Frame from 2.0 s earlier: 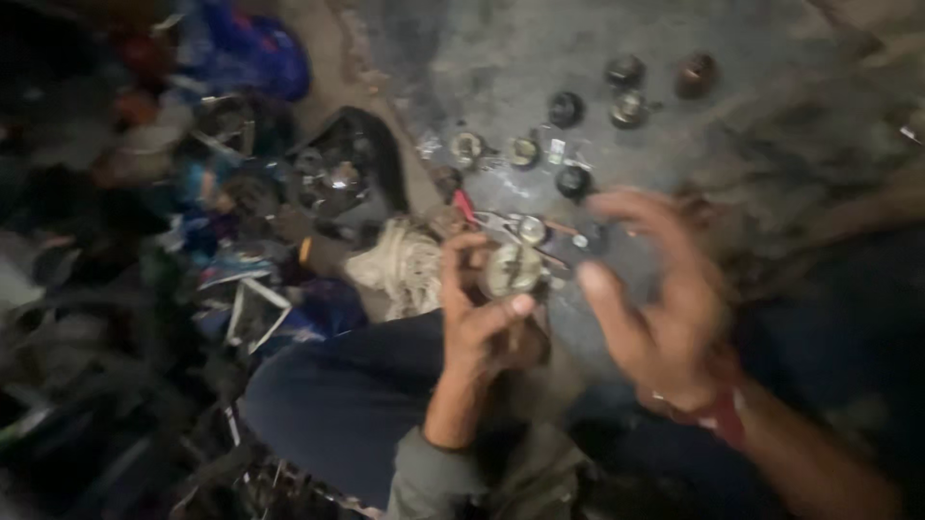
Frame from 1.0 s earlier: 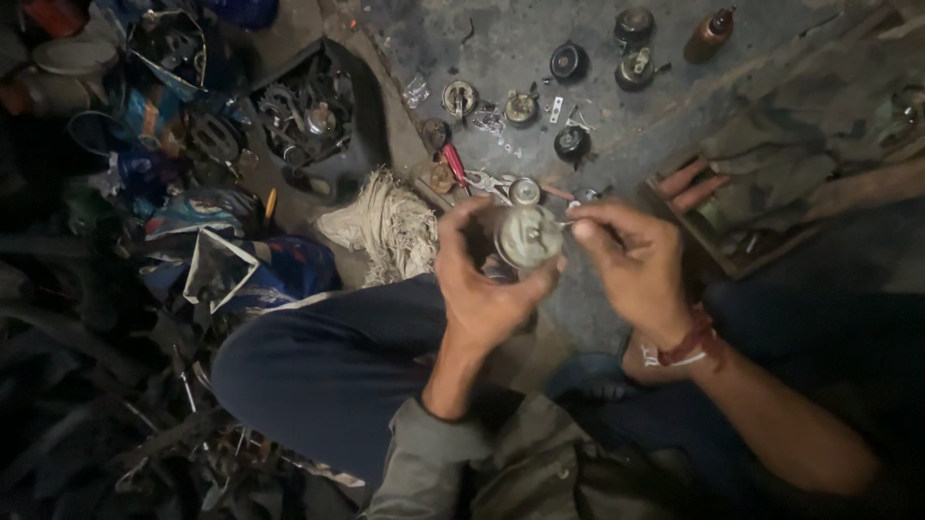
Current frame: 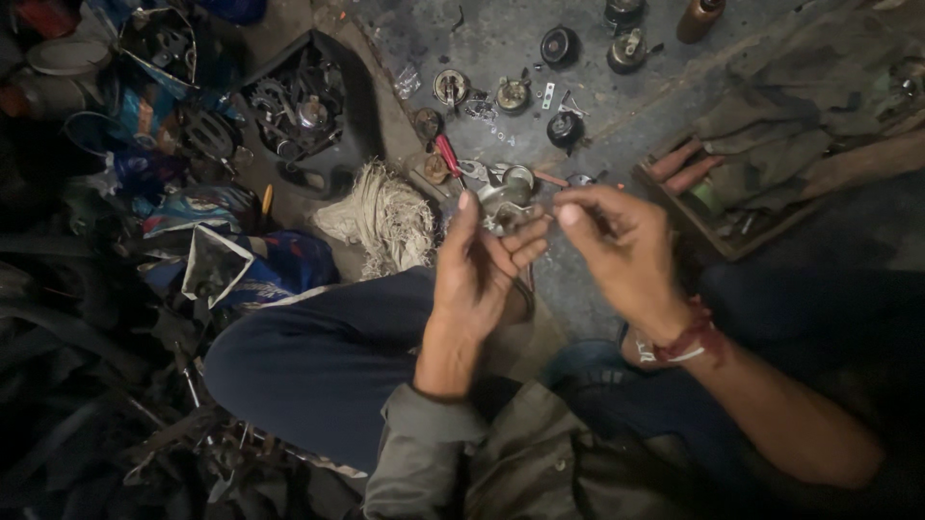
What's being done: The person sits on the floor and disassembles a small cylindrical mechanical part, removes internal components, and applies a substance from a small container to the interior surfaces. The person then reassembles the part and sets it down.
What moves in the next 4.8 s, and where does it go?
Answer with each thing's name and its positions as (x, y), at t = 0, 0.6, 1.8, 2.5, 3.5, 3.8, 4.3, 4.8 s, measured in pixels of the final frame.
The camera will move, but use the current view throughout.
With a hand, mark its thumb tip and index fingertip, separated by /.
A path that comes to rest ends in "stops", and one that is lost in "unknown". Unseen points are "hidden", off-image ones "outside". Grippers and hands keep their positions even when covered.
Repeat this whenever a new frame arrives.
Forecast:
round metal bicycle bell base with lever mechanism: (503, 212) (463, 213) (430, 257) (472, 249) (467, 258) (467, 257) (465, 263) (465, 277)
chrome bell dome with red emblem: (519, 179) (519, 179) (507, 155) (493, 233) (486, 247) (485, 246) (486, 258) (474, 265)
left hand: (463, 198)/(513, 192) (478, 234)/(442, 188) (460, 280)/(421, 223) (500, 277)/(452, 218) (499, 286)/(457, 227) (500, 283)/(453, 228) (481, 283)/(463, 241) (441, 254)/(473, 262)
right hand: (562, 215)/(555, 202) (517, 286)/(513, 283) (490, 165)/(512, 133) (514, 215)/(488, 202) (505, 267)/(483, 219) (508, 268)/(479, 216) (507, 290)/(482, 237) (496, 291)/(464, 243)

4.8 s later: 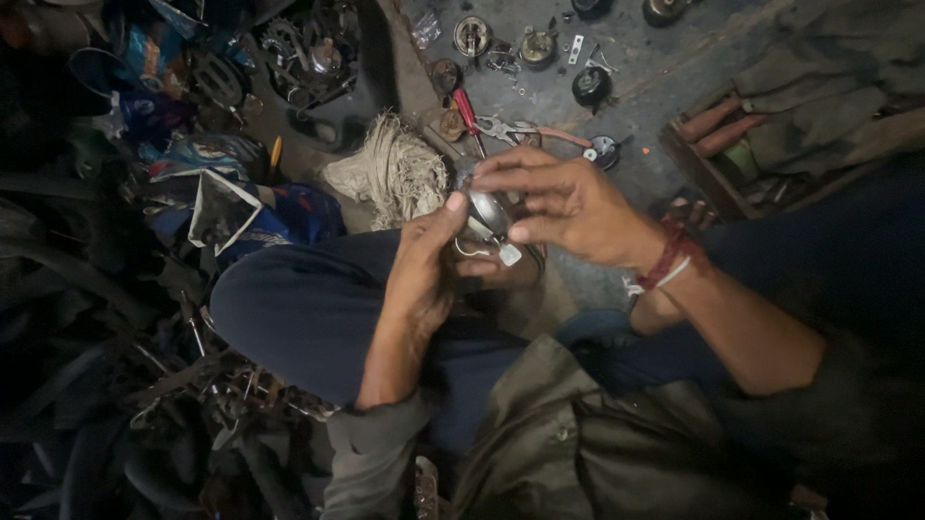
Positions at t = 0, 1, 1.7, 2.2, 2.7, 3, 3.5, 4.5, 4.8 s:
round metal bicycle bell base with lever mechanism: (478, 227) (481, 228) (469, 204) (469, 209) (466, 206) (479, 207) (479, 217) (468, 225) (496, 242)
chrome bell dome with red emblem: (488, 211) (490, 212) (490, 203) (487, 201) (486, 199) (497, 200) (483, 193) (472, 200) (489, 213)
left hand: (454, 200)/(488, 212) (472, 213)/(483, 212) (483, 222)/(475, 182) (471, 213)/(470, 181) (468, 210)/(468, 181) (488, 226)/(479, 183) (488, 234)/(465, 177) (500, 236)/(453, 171) (501, 252)/(474, 176)
right hand: (510, 242)/(480, 188) (512, 243)/(479, 189) (512, 186)/(521, 207) (494, 220)/(495, 139) (499, 238)/(492, 155) (506, 199)/(497, 168) (518, 201)/(506, 151) (519, 184)/(517, 175) (501, 218)/(511, 195)

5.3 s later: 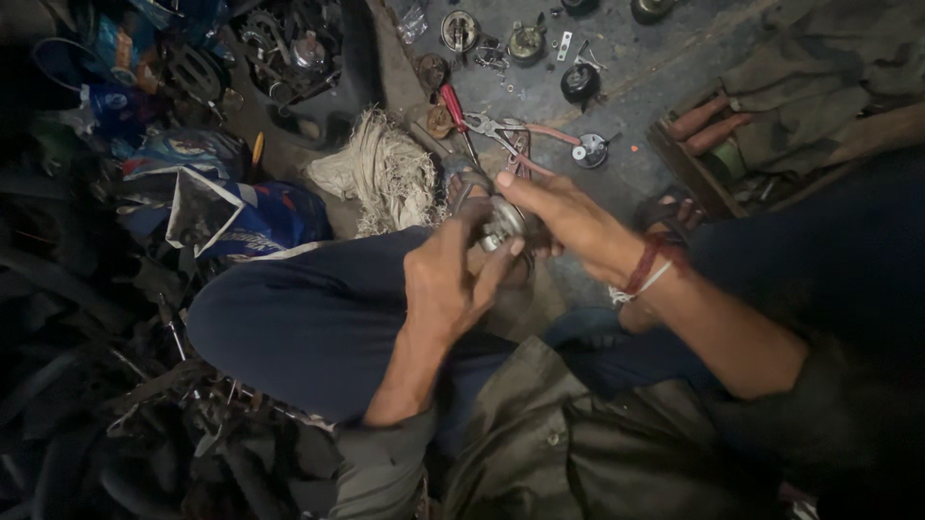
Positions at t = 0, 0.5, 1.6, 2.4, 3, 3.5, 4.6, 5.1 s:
round metal bicycle bell base with lever mechanism: (497, 231) (488, 233) (463, 234) (420, 204) (403, 197) (431, 205) stops
chrome bell dome with red emblem: (510, 218) (508, 232) (508, 264) (580, 208) (593, 199) (574, 187) stops
left hand: (513, 242)/(483, 205) (473, 217)/(465, 218) (437, 211)/(450, 230) (403, 224)/(401, 211) (384, 211)/(393, 208) (405, 213)/(414, 207) (456, 233)/(403, 199) (454, 234)/(403, 197)
right hand: (503, 184)/(495, 215) (499, 195)/(482, 213) (490, 238)/(478, 223) (572, 217)/(566, 192) (587, 199)/(605, 185) (489, 199)/(470, 187) (490, 195)/(482, 193) (489, 195)/(482, 194)

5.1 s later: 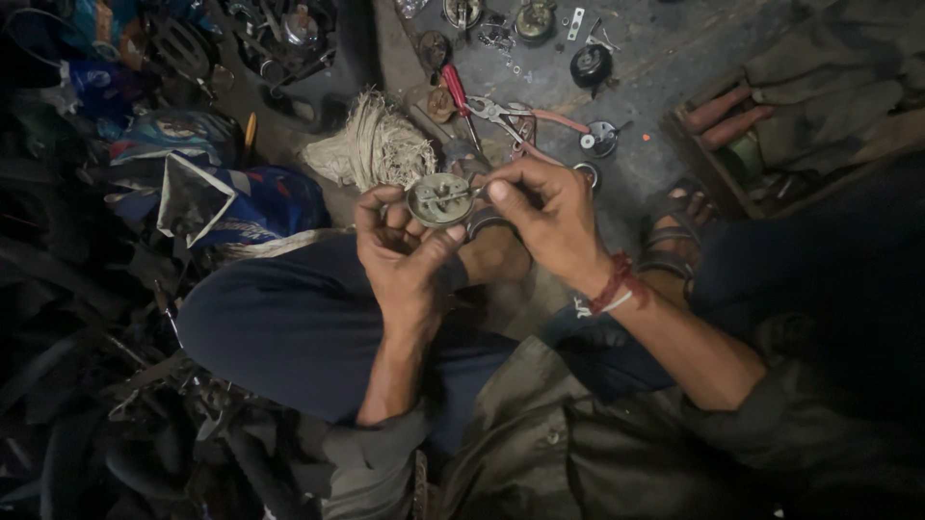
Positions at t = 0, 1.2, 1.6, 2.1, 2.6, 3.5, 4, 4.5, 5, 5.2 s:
round metal bicycle bell base with lever mechanism: (439, 199) (458, 195) (454, 200) (464, 194) (483, 204) (483, 223) (463, 217) stops
left hand: (457, 229)/(402, 189) (469, 225)/(437, 177) (467, 228)/(435, 183) (445, 214)/(430, 172) (449, 206)/(454, 180) (514, 252)/(484, 182) (499, 243)/(476, 190) (503, 241)/(475, 198) (500, 245)/(475, 207) (499, 248)/(472, 211)
right hand: (493, 187)/(486, 184) (494, 187)/(484, 169) (487, 217)/(474, 173) (489, 210)/(480, 177) (497, 191)/(492, 160) (490, 191)/(481, 162) (482, 195)/(481, 197) (479, 204)/(479, 195) (478, 204)/(487, 204) (477, 208)/(483, 212)

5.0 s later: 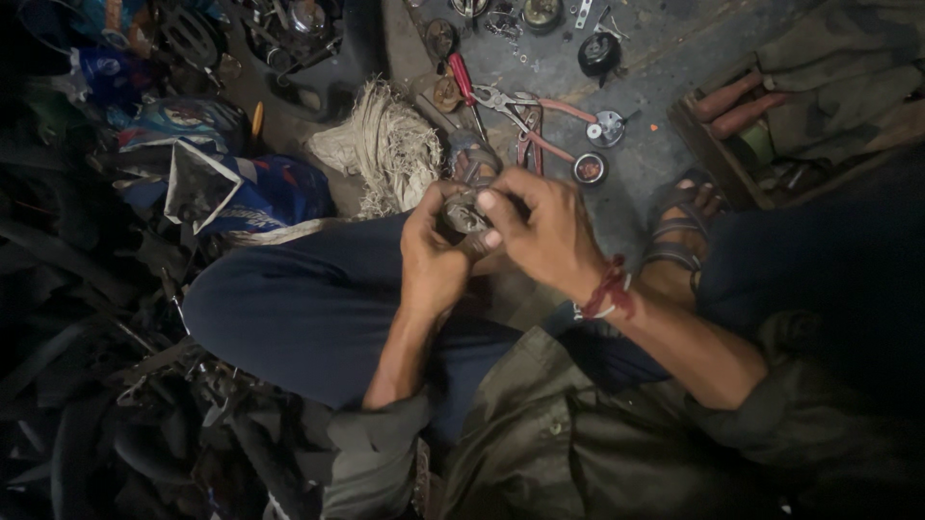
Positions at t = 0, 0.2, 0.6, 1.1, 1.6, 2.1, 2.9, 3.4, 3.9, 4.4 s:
round metal bicycle bell base with lever mechanism: (464, 215) (464, 214) (465, 218) (468, 208) (470, 193) (449, 188) (443, 206) (465, 221) stops
left hand: (504, 237)/(479, 198) (503, 240)/(476, 202) (503, 238)/(476, 207) (506, 231)/(472, 187) (501, 227)/(460, 160) (430, 216)/(451, 157) (399, 214)/(453, 154) (418, 216)/(452, 157) (420, 201)/(455, 158) (423, 202)/(455, 159)
right hand: (482, 195)/(491, 196) (481, 199)/(487, 203) (481, 203)/(488, 214) (489, 192)/(493, 201) (502, 174)/(499, 200) (505, 162)/(502, 174) (517, 204)/(494, 173) (523, 206)/(461, 186) (527, 212)/(471, 216) (515, 169)/(484, 176)

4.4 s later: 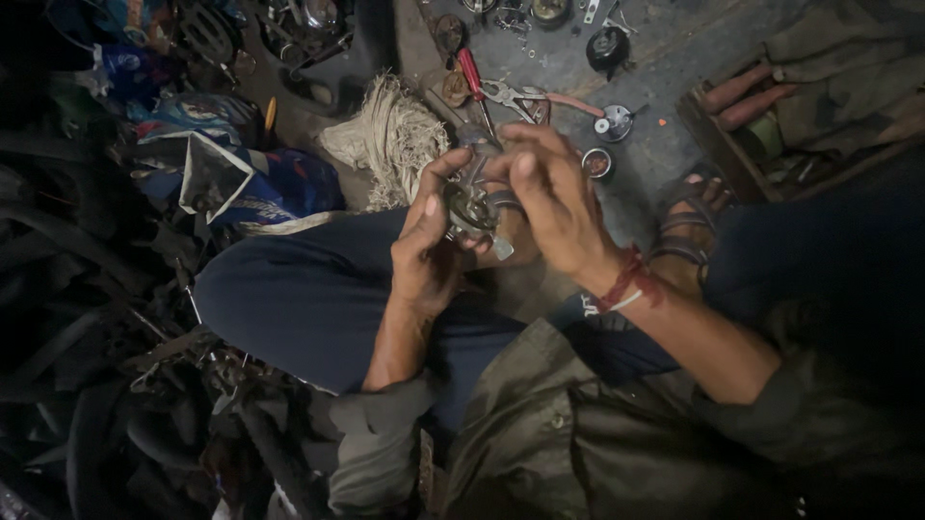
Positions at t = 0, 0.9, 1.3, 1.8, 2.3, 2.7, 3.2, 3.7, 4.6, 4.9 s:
left hand: (431, 194)/(464, 152) (433, 195)/(467, 153) (431, 197)/(465, 153) (437, 197)/(467, 155) (419, 196)/(457, 152) (425, 197)/(462, 153) (428, 198)/(461, 155) (420, 193)/(456, 153) (421, 205)/(441, 159) (434, 214)/(450, 173)
right hand: (523, 162)/(493, 169) (548, 162)/(515, 208) (523, 181)/(495, 140) (554, 154)/(531, 217) (531, 171)/(488, 193) (527, 182)/(469, 163) (559, 165)/(507, 220) (506, 184)/(471, 158) (496, 208)/(471, 173) (500, 197)/(482, 182)

